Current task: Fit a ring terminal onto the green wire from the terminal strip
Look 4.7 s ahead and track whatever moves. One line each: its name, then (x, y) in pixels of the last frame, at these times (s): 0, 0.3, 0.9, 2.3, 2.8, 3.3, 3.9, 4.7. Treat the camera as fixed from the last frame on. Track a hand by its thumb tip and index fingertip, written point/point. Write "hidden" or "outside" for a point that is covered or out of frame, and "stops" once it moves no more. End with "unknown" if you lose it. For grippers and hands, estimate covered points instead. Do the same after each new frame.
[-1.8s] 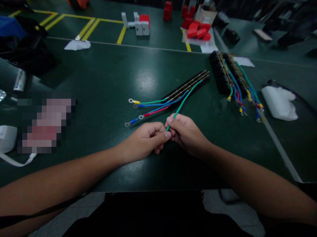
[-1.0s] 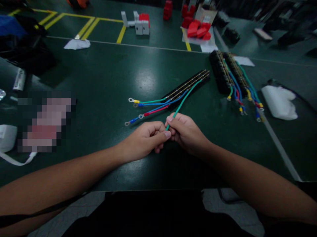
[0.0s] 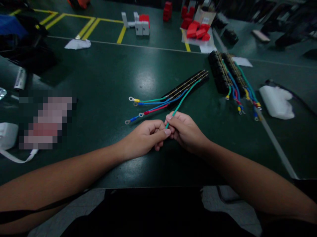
left hand: (173, 131)/(165, 139) (171, 130)/(166, 139) (171, 130)/(171, 135) (170, 130)/(170, 135) (171, 130)/(169, 137) stops
right hand: (165, 116)/(166, 123) (165, 115)/(166, 123) (167, 114)/(169, 125) (165, 115)/(167, 125) (166, 114)/(168, 125) (165, 115)/(167, 124) (165, 115)/(168, 124) (165, 115)/(172, 128)

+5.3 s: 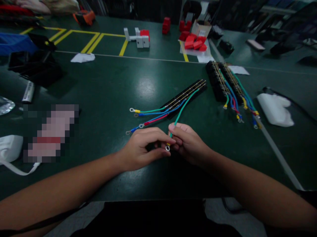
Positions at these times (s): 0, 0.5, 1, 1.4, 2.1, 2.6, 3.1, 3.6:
left hand: (171, 154)/(176, 145) (168, 151)/(171, 146) (170, 153)/(171, 150) (170, 148)/(167, 148) (170, 144)/(166, 146) (170, 143)/(167, 147) (170, 143)/(166, 146) (174, 151)/(167, 149)
right hand: (168, 124)/(175, 138) (163, 130)/(168, 142) (161, 134)/(166, 145) (161, 133)/(165, 146) (161, 132)/(164, 144) (161, 134)/(165, 145) (161, 134)/(165, 145) (160, 133)/(163, 147)

